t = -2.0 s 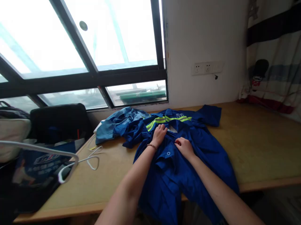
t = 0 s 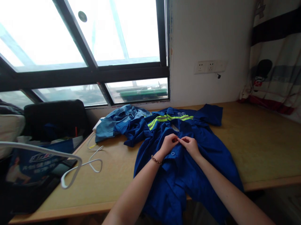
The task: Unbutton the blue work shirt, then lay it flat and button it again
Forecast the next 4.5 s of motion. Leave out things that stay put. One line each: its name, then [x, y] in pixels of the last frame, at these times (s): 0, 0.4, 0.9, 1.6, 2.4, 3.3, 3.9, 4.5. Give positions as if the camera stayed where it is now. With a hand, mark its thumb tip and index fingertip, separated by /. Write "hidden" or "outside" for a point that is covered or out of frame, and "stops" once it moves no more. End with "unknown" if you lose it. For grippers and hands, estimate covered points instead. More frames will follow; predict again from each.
left hand: [180, 141]/[179, 141] [181, 143]/[178, 141] [181, 142]/[178, 141] [170, 137]/[169, 133] [180, 139]/[179, 141] [178, 141]/[179, 142] [178, 143]/[179, 142] [178, 142]/[179, 140]
right hand: [180, 139]/[179, 141] [181, 138]/[181, 139] [182, 137]/[183, 139] [196, 130]/[196, 132] [187, 135]/[188, 133] [181, 141]/[180, 143] stops

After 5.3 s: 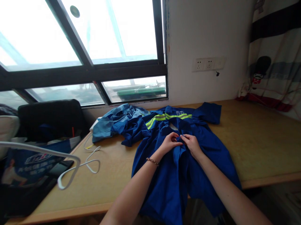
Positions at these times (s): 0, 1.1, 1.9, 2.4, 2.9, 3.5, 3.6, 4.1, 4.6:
dark blue work shirt with reflective stripes: [181, 153] [180, 157] [118, 120] [123, 127] stops
left hand: [183, 145]/[179, 138] [182, 139]/[170, 126] [125, 127]/[125, 120] [169, 144]/[174, 142] [163, 142]/[165, 141] [164, 143]/[166, 143] stops
right hand: [182, 136]/[179, 138] [178, 138]/[176, 131] [193, 132]/[190, 134] [194, 132]/[191, 136] [191, 135]/[189, 139] stops

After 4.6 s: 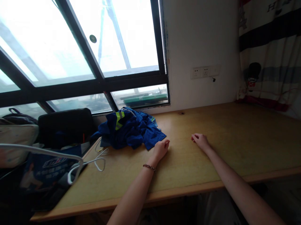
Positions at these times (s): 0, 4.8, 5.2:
dark blue work shirt with reflective stripes: [131, 130] hidden [196, 167]

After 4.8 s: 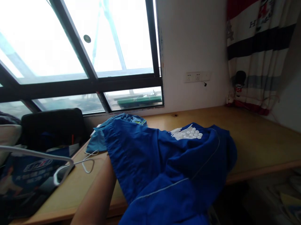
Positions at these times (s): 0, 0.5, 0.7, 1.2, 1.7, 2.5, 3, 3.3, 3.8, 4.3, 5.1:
dark blue work shirt with reflective stripes: hidden [184, 168] [188, 174] [190, 163] [188, 160] [191, 164] [198, 163] [199, 165] [208, 161] [202, 159] [184, 160]

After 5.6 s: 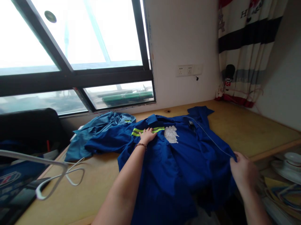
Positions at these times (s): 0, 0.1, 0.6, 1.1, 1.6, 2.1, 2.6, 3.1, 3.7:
dark blue work shirt with reflective stripes: [176, 159] [174, 159] [174, 163] [172, 160] [173, 157] [174, 158] [174, 159] [173, 155] [172, 154]
left hand: [156, 133]/[153, 130] [157, 133]/[153, 129] [160, 136]/[162, 130] [159, 140]/[159, 135] [168, 149]/[170, 141] [169, 151]/[169, 141] [163, 143]/[166, 139] [166, 137]/[166, 137] [165, 131]/[164, 131]
right hand: [229, 156]/[230, 153] [213, 164]/[208, 156] [171, 162]/[171, 150] [174, 132]/[178, 132] [172, 126]/[172, 125] [168, 137]/[170, 135] [168, 136]/[168, 136] [168, 136]/[168, 136] [171, 130]/[169, 128]

